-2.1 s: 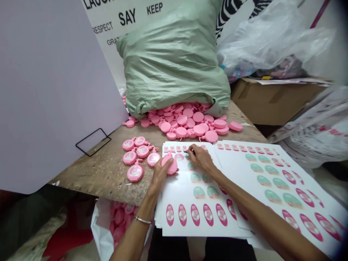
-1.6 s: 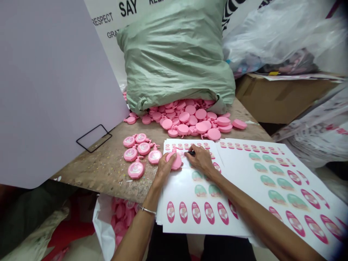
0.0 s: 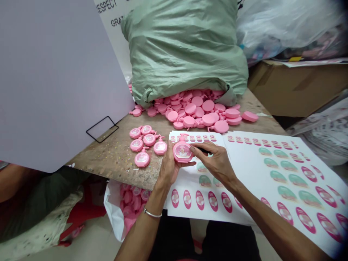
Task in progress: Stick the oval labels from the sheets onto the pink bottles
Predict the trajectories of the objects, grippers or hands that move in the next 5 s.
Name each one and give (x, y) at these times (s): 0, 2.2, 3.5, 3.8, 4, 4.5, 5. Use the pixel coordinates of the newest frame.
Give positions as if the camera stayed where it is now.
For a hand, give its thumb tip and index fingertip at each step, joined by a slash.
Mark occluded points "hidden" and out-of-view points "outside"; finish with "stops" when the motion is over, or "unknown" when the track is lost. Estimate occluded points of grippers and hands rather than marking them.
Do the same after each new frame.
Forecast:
black tweezers: (201, 150) (230, 121) (183, 143) (179, 139) (189, 134) (201, 156) (201, 157)
round pink pump bottle: (183, 152) (151, 148) (147, 150) stops
round pink pump bottle: (221, 126) (220, 122) (169, 152) (169, 154) (166, 154) (179, 163) (182, 164)
round pink pump bottle: (160, 148) (153, 136) stops
left hand: (172, 140)/(185, 142) (163, 144)/(159, 142) (171, 145)/(170, 143) (170, 147)/(168, 144) (166, 146)/(164, 144) (168, 146)/(183, 149) (170, 147)/(185, 150)
right hand: (191, 148)/(189, 146) (218, 121)/(225, 124) (179, 143)/(184, 144) (173, 138)/(182, 140) (180, 127)/(183, 134) (188, 156)/(185, 154) (190, 159)/(187, 155)

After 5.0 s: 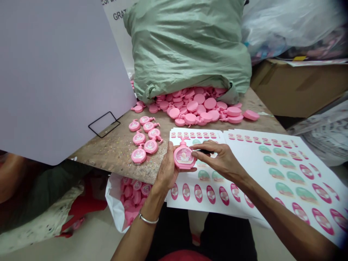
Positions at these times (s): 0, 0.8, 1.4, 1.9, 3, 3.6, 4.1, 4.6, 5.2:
black tweezers: (203, 152) (203, 150) (206, 142) (194, 114) (218, 207) (212, 205) (235, 210) (277, 218) (336, 239)
round pink pump bottle: (184, 157) (184, 156) (182, 155) (159, 152) hidden hidden (155, 154) stops
round pink pump bottle: hidden hidden hidden (191, 117) (163, 156) (152, 163) (152, 165) (178, 157) (185, 164)
white sheet of oval labels: (203, 172) (203, 172) (203, 172) (203, 172) (202, 166) (201, 167) (215, 167) (264, 161) (294, 172)
left hand: (172, 142)/(187, 145) (170, 140)/(187, 143) (183, 146)/(185, 145) (157, 144)/(156, 143) (163, 149)/(165, 145) (152, 157)/(153, 153) (153, 159)/(154, 154) (181, 153)/(180, 147) (191, 159)/(191, 157)
right hand: (192, 153)/(189, 149) (192, 153)/(190, 148) (189, 149)/(198, 136) (189, 122)/(195, 115) (223, 209)/(215, 209) (210, 211)/(204, 192) (239, 212)/(222, 202) (281, 204)/(264, 192) (339, 237)/(323, 214)

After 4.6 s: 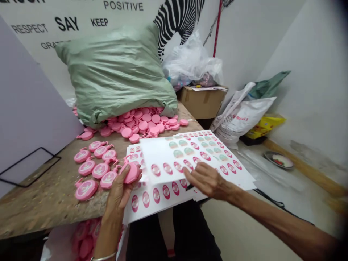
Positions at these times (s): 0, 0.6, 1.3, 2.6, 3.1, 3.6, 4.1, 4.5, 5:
black tweezers: (190, 187) (226, 185) (154, 175) (154, 174) (154, 173) (154, 171) (154, 172) (154, 173) (156, 175)
round pink pump bottle: (130, 173) (140, 176) (135, 189) stops
white sheet of oval labels: (182, 154) (206, 155) (199, 155) stops
left hand: (132, 168)/(131, 163) (143, 170)/(144, 169) (137, 181)/(140, 181) stops
right hand: (191, 178)/(182, 174) (228, 184)/(219, 174) (155, 174)/(156, 176) (154, 176)/(156, 178) (155, 173)/(155, 176) (152, 173)/(155, 174) (153, 174)/(155, 176) (155, 173)/(156, 175) (155, 176)/(158, 178)

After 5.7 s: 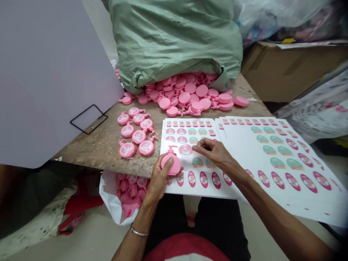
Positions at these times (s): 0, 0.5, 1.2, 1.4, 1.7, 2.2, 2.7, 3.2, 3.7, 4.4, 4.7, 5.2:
black tweezers: (203, 148) (201, 163) (199, 163) (198, 163) (198, 163) (194, 147) (194, 139) (205, 139) stops
round pink pump bottle: (139, 137) (139, 137) (139, 137) (139, 137) (139, 137) (139, 137) (139, 137) (139, 137) (117, 162) hidden hidden hidden
round pink pump bottle: (146, 148) (146, 148) (146, 148) (146, 148) (146, 148) (146, 148) (146, 148) (146, 148) (110, 178) hidden hidden hidden
round pink pump bottle: (171, 165) (180, 167) (178, 167) (178, 167) (178, 167) (178, 166) (119, 157) hidden hidden hidden hidden hidden
round pink pump bottle: (123, 119) (123, 119) (123, 119) (123, 119) (123, 119) (123, 119) (123, 119) (123, 119) (123, 119) (123, 119) (123, 118) (106, 164)
round pink pump bottle: (134, 112) (134, 112) (134, 112) (134, 112) (134, 112) (134, 112) (134, 112) (134, 112) (134, 112) (134, 112) (132, 111) (111, 148)
round pink pump bottle: (139, 118) (139, 118) (139, 118) (139, 118) (139, 118) (139, 118) (139, 118) (139, 118) (139, 118) (139, 118) (136, 118) (115, 153)
round pink pump bottle: (127, 131) (127, 131) (127, 131) (127, 131) (127, 131) (127, 131) (127, 131) (127, 131) (105, 162) hidden hidden hidden
round pink pump bottle: (128, 150) (128, 150) (128, 150) (128, 150) (128, 150) (128, 150) (128, 150) (130, 147) (107, 189) hidden hidden hidden
round pink pump bottle: (146, 125) (146, 125) (146, 125) (146, 125) (146, 125) (146, 125) (146, 125) (143, 124) (129, 138) (129, 138) (129, 138) (117, 174)
left hand: (173, 158)/(174, 155) (169, 156)/(182, 157) (166, 155)/(180, 154) (164, 155)/(179, 154) (167, 156)/(180, 155) (175, 161)/(173, 155) (118, 149)/(121, 149) (120, 127)/(123, 123) (89, 154)/(107, 153) (84, 139)/(95, 138) (117, 106)/(123, 109) (87, 153)/(103, 150)
right hand: (193, 147)/(198, 152) (191, 164)/(187, 160) (189, 164)/(185, 159) (188, 164)/(185, 159) (188, 164)/(185, 159) (180, 160)/(191, 138) (196, 138)/(194, 137) (148, 158)/(145, 124) (120, 185)/(112, 161) (124, 128)/(123, 117) (127, 115)/(130, 107) (105, 154)/(107, 147)

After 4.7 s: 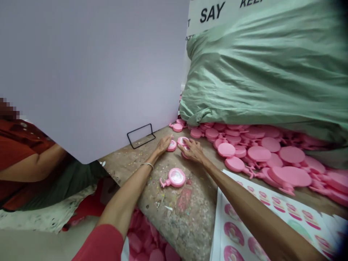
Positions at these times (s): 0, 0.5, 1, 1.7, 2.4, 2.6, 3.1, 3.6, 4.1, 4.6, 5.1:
black tweezers: (313, 254) (313, 254) (313, 254) (315, 240) (313, 238) (312, 237) (311, 235) outside outside outside outside
round pink pump bottle: (171, 146) (141, 198) hidden hidden hidden hidden hidden hidden hidden hidden hidden
round pink pump bottle: (182, 141) (152, 179) hidden hidden hidden hidden hidden hidden hidden hidden hidden
round pink pump bottle: (186, 152) (156, 191) hidden hidden hidden hidden hidden hidden hidden hidden hidden
round pink pump bottle: (177, 178) (152, 227) hidden hidden hidden hidden hidden hidden hidden hidden hidden
round pink pump bottle: hidden hidden hidden hidden (275, 177) (252, 204) (278, 233) (267, 254) (241, 235) (240, 233) outside
round pink pump bottle: hidden hidden hidden hidden hidden (247, 183) (261, 198) stops
left hand: (173, 134)/(175, 137) (134, 182)/(147, 181) (102, 241)/(120, 232) (247, 202)/(246, 205) (282, 136)/(263, 127) (284, 150)/(266, 146) (279, 186)/(269, 179) (289, 253)/(275, 242) (254, 236)/(247, 226) (253, 232)/(245, 223) (256, 238)/(263, 237)
right hand: (179, 146)/(184, 138) (149, 191)/(152, 179) outside/(119, 259) (329, 251)/(317, 246) unknown

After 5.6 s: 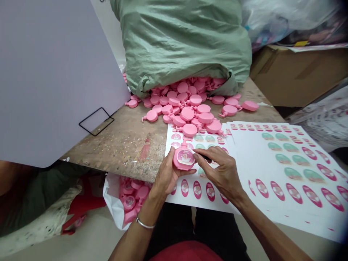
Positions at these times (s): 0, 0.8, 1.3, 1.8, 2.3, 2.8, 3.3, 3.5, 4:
black tweezers: (202, 156) (201, 157) (199, 155) (206, 131) (202, 138) (198, 146) (200, 156) stops
round pink pump bottle: (184, 158) (183, 159) (182, 159) (153, 150) (149, 141) stops
round pink pump bottle: (189, 130) (189, 130) (189, 130) (189, 130) (182, 142) (173, 151) stops
left hand: (175, 147)/(184, 147) (175, 147)/(185, 148) (186, 154)/(187, 150) (155, 146)/(155, 145) (178, 139)/(182, 137) (177, 142)/(175, 139) (181, 145)/(178, 144) (181, 147)/(177, 145) (178, 145)/(176, 144)
right hand: (195, 155)/(192, 151) (193, 157)/(191, 152) (195, 154)/(194, 149) (196, 135)/(199, 129) (181, 138)/(187, 144) (194, 149)/(193, 145) (198, 155)/(199, 157) (199, 153)/(200, 156) (194, 156)/(199, 156)

